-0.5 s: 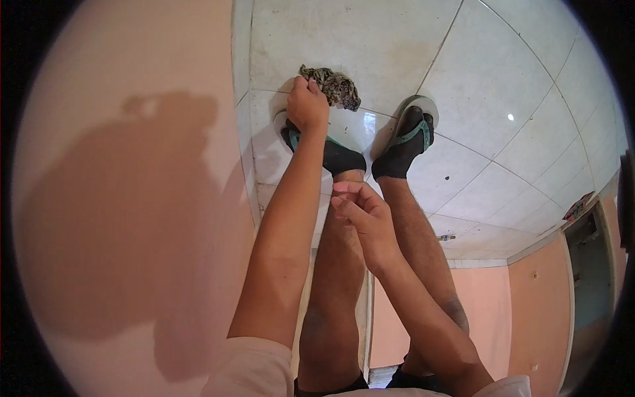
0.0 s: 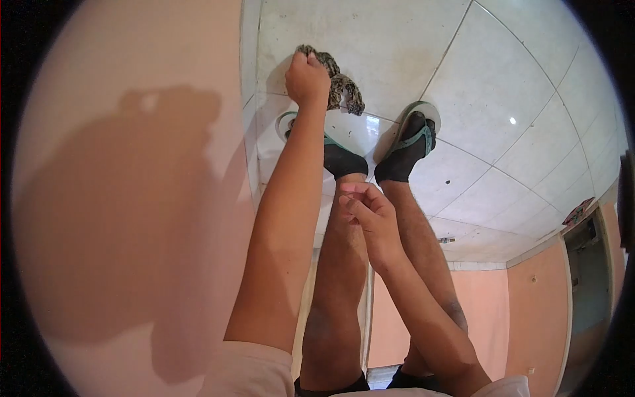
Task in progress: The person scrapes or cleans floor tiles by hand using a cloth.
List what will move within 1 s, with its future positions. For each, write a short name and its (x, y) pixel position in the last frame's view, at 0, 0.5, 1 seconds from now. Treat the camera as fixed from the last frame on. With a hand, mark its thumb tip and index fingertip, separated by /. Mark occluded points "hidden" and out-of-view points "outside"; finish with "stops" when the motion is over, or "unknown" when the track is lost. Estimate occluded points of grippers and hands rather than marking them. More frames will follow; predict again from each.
left hand: (312, 56)/(309, 64) (303, 72)/(300, 83) (302, 80)/(300, 87)
right hand: (345, 201)/(345, 190) (347, 204)/(345, 192) (360, 200)/(359, 186)

